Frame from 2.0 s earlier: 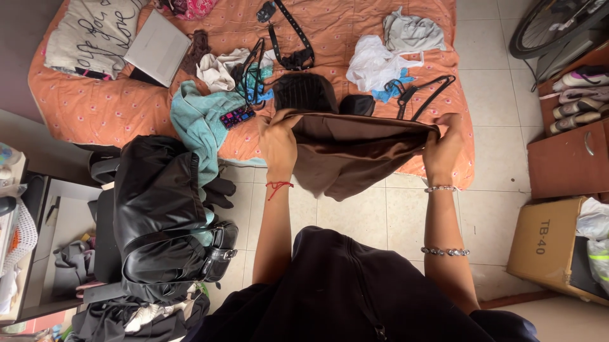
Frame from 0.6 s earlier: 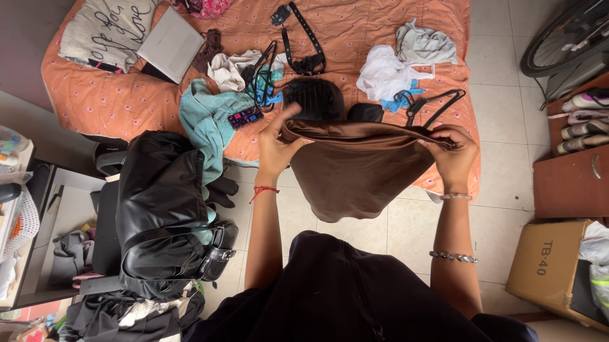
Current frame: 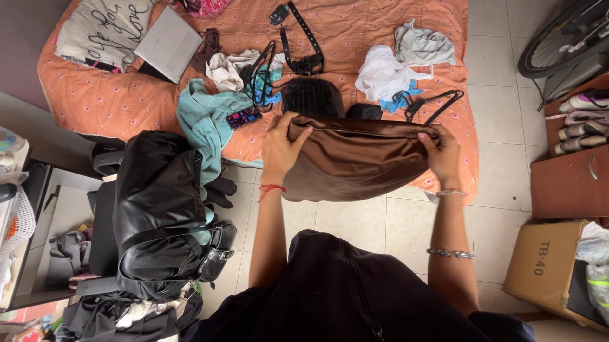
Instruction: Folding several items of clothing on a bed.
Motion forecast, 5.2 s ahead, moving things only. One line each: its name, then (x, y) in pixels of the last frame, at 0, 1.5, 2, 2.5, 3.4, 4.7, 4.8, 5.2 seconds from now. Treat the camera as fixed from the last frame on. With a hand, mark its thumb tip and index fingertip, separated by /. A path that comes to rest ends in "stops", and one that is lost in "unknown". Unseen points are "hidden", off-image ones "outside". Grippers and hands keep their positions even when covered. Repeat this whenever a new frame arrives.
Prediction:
brown satin garment: (358, 157) (376, 173) (378, 185) (385, 176) (391, 209) (378, 159) (372, 169) (348, 188)
left hand: (313, 130)/(301, 119) (357, 136)/(360, 129) (341, 165)/(337, 157) (349, 258)/(362, 244) (350, 229)/(387, 204) (336, 172)/(394, 213) (340, 162)/(391, 181) (326, 160)/(369, 163)
right hand: (418, 134)/(420, 133) (417, 148)/(399, 147) (417, 148)/(399, 143) (422, 124)/(407, 122) (383, 169)/(382, 144) (432, 195)/(429, 175) (393, 185)/(391, 166) (385, 178)/(383, 161)

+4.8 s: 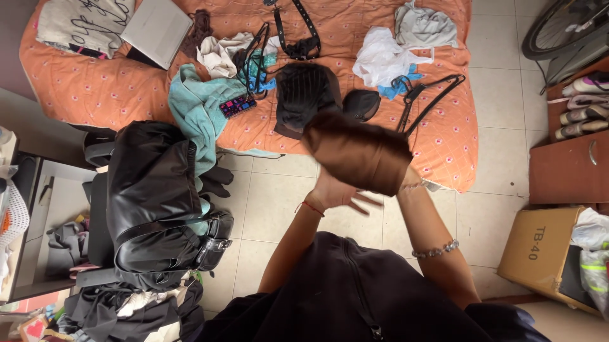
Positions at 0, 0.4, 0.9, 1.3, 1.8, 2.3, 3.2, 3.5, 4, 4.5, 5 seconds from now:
brown satin garment: (360, 152) (336, 173) (323, 159) (315, 161) (296, 110) (289, 103) (290, 75) (293, 91) (285, 80) stops
cream garment with purple label: (221, 54) (221, 54) (221, 54) (221, 54) (221, 54) (221, 54) (221, 54) (221, 54) (221, 54) (219, 71) (204, 49)
left hand: (327, 146)/(379, 165) (313, 143)/(357, 146) (284, 148)/(316, 138) (274, 145)/(304, 131) (249, 121)/(274, 110) (274, 121)/(278, 113) (293, 101)/(287, 85) (296, 116)/(290, 100) (243, 95)/(241, 88) (210, 97)/(201, 86) (196, 86)/(203, 91)
right hand: (382, 168)/(380, 148) (373, 160)/(372, 143) (374, 173)/(373, 124) (347, 177)/(334, 167) (316, 106)/(317, 101) (321, 110)/(312, 115) (294, 97)/(294, 82) (294, 111)/(294, 96) (267, 86)/(264, 80) (227, 104)/(224, 100) (208, 71)/(211, 67)

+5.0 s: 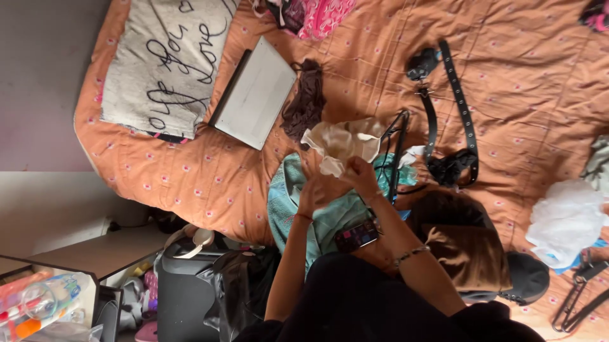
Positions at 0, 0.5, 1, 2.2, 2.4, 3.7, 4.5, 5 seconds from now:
cream garment with purple label: (343, 143) (371, 182) (401, 253) (326, 153) (289, 119) (470, 156) (382, 162) (394, 173)
black plastic hangers: (393, 154) hidden hidden (393, 250) (388, 210) hidden hidden hidden
left hand: (313, 180)/(317, 178) (355, 183)/(358, 173) (374, 229)/(400, 219) (328, 156)/(326, 155) (303, 135)/(302, 130) (449, 176)/(442, 127) (424, 139)/(444, 115) (341, 155)/(369, 127)
right hand: (341, 175)/(345, 168) (385, 234)/(385, 227) (437, 261)/(452, 238) (393, 176)/(402, 166) (400, 157)/(402, 154) (444, 162)/(462, 127) (402, 166)/(415, 138) (469, 118)/(471, 113)

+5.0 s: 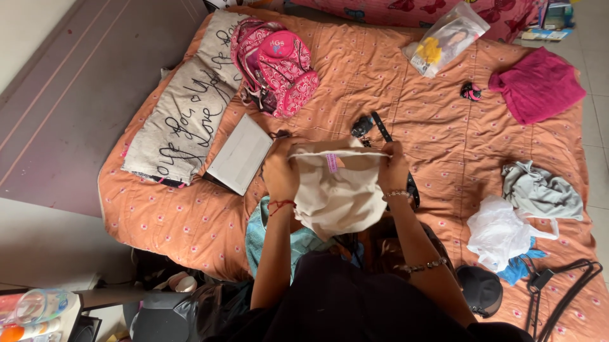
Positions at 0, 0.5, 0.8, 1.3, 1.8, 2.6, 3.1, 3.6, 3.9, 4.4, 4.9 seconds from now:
cream garment with purple label: (338, 188) (348, 178) (361, 184) (340, 186) (342, 184) (350, 179) (336, 192) (326, 205) (345, 216) (353, 210) (366, 186)
left hand: (289, 159)/(301, 139) (306, 155)/(287, 134) (321, 164)/(320, 144) (341, 157)/(343, 137) (295, 173)/(309, 150) (281, 159)/(286, 148) (267, 151)/(277, 147) (313, 160)/(307, 139) (334, 184)/(348, 139) (337, 181)/(335, 128) (352, 172)/(350, 171)
right hand: (386, 152)/(385, 148) (408, 152)/(407, 147) (416, 150)/(420, 141) (358, 173)/(371, 144) (390, 150)/(388, 145) (428, 156)/(419, 146) (380, 220)/(368, 197) (339, 253)/(315, 231) (346, 216)/(337, 204) (366, 183)/(364, 178) (390, 170)/(382, 164)

